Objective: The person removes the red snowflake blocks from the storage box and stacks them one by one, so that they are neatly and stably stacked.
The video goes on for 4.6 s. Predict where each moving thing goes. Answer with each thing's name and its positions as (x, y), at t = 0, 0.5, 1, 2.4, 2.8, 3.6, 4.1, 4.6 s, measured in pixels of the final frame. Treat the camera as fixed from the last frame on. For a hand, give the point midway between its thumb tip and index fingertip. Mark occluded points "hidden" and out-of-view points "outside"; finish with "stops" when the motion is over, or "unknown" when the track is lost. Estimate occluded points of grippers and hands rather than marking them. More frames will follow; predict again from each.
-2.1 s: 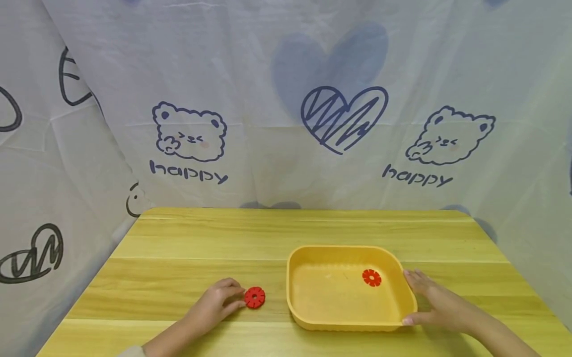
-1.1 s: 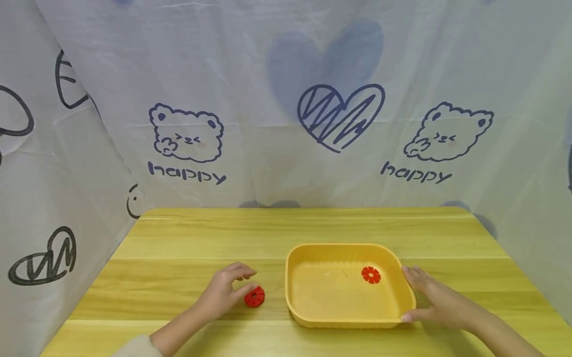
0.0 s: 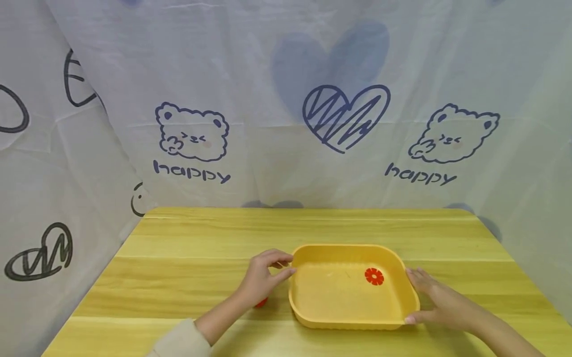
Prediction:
left hand: (292, 260) (310, 257) (326, 257) (360, 258) (363, 256) (365, 264) (361, 271) (358, 275)

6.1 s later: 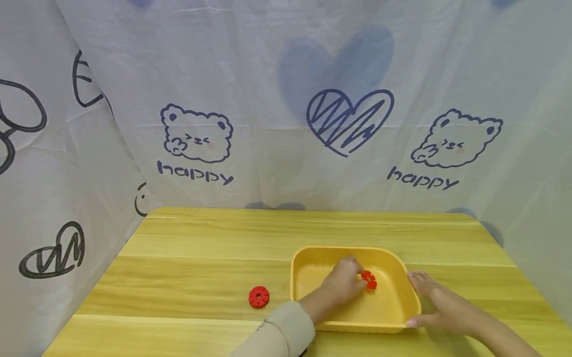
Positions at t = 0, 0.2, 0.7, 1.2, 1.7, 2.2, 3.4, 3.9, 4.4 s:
red snowflake block: (368, 281) (366, 279) (357, 276) (351, 273) (342, 275) (331, 275) (292, 276) (277, 278) (267, 288)
left hand: (355, 274) (353, 273) (348, 269) (340, 268) (332, 269) (322, 270) (284, 272) (269, 274) (259, 283)

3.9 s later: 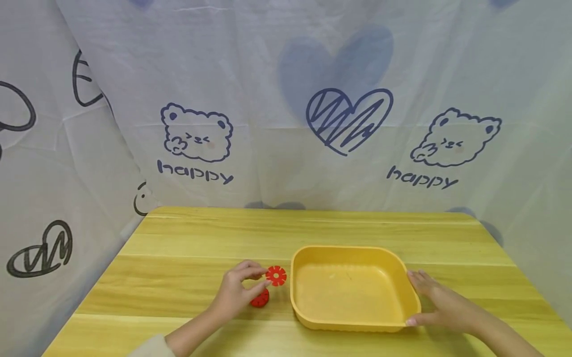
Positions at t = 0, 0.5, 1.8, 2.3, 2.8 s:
red snowflake block: (276, 276) (266, 287) (260, 294) (260, 294) hidden
left hand: (268, 273) (259, 282) (252, 292) (253, 291) unknown

